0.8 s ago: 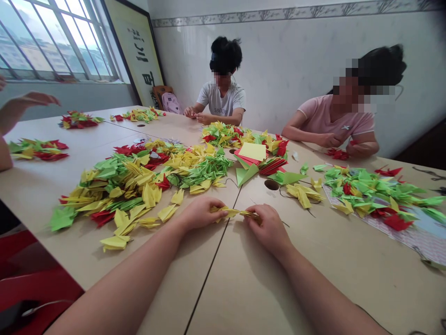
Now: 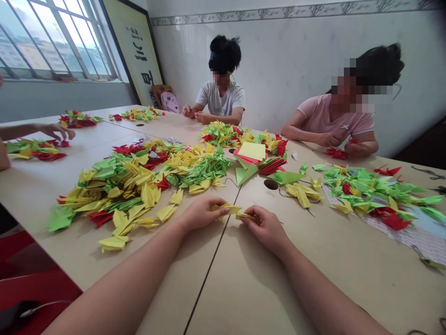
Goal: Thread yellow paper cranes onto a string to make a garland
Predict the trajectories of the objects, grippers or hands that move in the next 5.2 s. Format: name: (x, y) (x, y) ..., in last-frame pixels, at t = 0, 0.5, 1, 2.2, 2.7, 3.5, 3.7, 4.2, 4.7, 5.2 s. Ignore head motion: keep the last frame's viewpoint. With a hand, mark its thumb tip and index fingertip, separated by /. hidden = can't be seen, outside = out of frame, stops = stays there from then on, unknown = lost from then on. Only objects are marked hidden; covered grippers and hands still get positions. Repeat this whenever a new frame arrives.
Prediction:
string of yellow paper cranes: (238, 212) (242, 215) (245, 209) (248, 207) (249, 205) (239, 214) (238, 215) (238, 217) (236, 213) (236, 220)
left hand: (230, 209)/(228, 210) (228, 206)/(224, 207) (228, 211)/(224, 215) (227, 212)/(230, 207) (222, 205)/(230, 199) (230, 211)/(227, 211) (233, 217)/(231, 219) (229, 210)/(224, 213) (226, 206)/(221, 210) (229, 216)/(224, 218)
right hand: (242, 217)/(244, 219) (244, 217)/(244, 219) (249, 211)/(250, 213) (251, 208)/(252, 208) (253, 209)/(252, 208) (242, 219)/(242, 219) (242, 218)/(245, 220) (238, 225)/(241, 211) (243, 215)/(241, 224) (242, 218)/(243, 224)

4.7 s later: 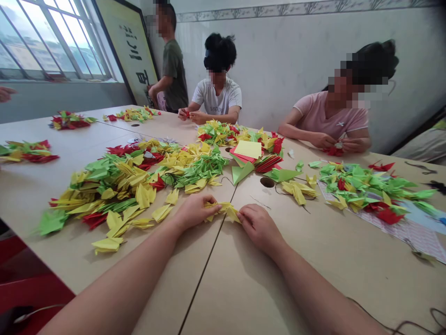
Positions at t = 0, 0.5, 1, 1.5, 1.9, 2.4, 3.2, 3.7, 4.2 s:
string of yellow paper cranes: (231, 212) (231, 219) (232, 218) (229, 213) (244, 217) (259, 224) (266, 226) stops
left hand: (222, 205)/(217, 209) (225, 215)/(219, 217) (228, 220)/(224, 221) (209, 188)/(204, 195) (201, 182)/(202, 189) (207, 190)/(205, 190) (205, 201)/(215, 186) (244, 222)/(240, 193) (275, 241)/(269, 207)
right hand: (238, 214)/(237, 223) (238, 217)/(239, 223) (233, 224)/(231, 215) (244, 211)/(248, 213) (284, 226)/(289, 227) (355, 255)/(357, 253) (366, 246)/(363, 244) (362, 244)/(358, 244) (365, 248)/(354, 246)

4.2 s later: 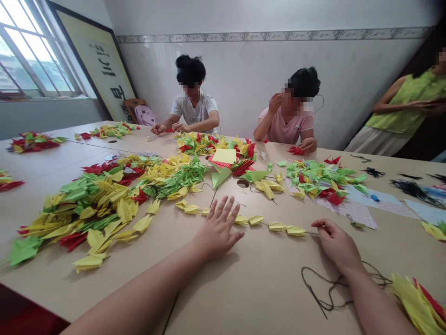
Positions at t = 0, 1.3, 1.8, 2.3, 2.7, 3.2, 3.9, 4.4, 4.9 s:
string of yellow paper cranes: (244, 221) (251, 222) (261, 225) (263, 225) (261, 222) (260, 219) stops
left hand: (247, 231)/(242, 205) (195, 213)/(198, 197) (202, 220)/(205, 202) (200, 223)/(201, 211) (199, 221)/(201, 210) (200, 218)/(200, 208) stops

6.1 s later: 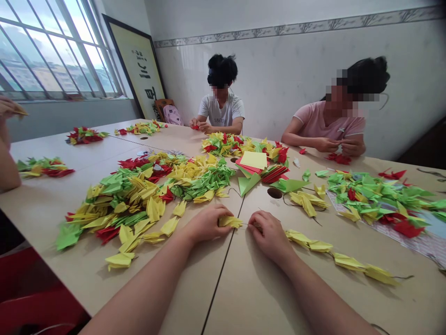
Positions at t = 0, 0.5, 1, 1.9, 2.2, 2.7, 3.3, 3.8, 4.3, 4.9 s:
string of yellow paper cranes: (298, 239) (298, 239) (301, 238) (297, 229) (296, 230) (289, 229) stops
left hand: (233, 228)/(235, 218) (238, 229)/(241, 218) (233, 225)/(238, 217) (232, 223)/(236, 215) (232, 223)/(235, 216) (232, 224)/(236, 217) (230, 227)/(235, 217) (236, 239)/(238, 222) (234, 231)/(236, 222) (238, 239)/(239, 214)
right hand: (251, 226)/(250, 228) (250, 225)/(249, 227) (255, 227)/(252, 213) (253, 225)/(250, 222) (254, 227)/(248, 226) (250, 234)/(240, 227) (247, 231)/(245, 230) (246, 229)/(247, 230) stops

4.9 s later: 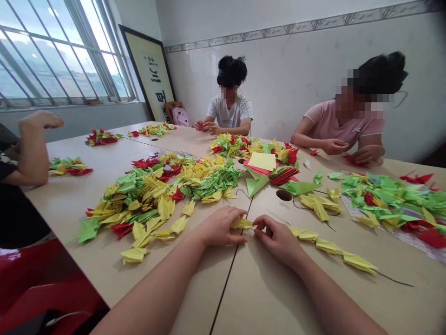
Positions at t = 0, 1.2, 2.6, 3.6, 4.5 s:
left hand: (246, 239)/(248, 215) (236, 224)/(239, 207) (252, 239)/(253, 221) (249, 239)/(248, 231) (247, 233)/(244, 225)
right hand: (258, 231)/(254, 228) (267, 234)/(263, 225) (256, 235)/(252, 223) (260, 227)/(254, 223) (260, 222)/(256, 220)

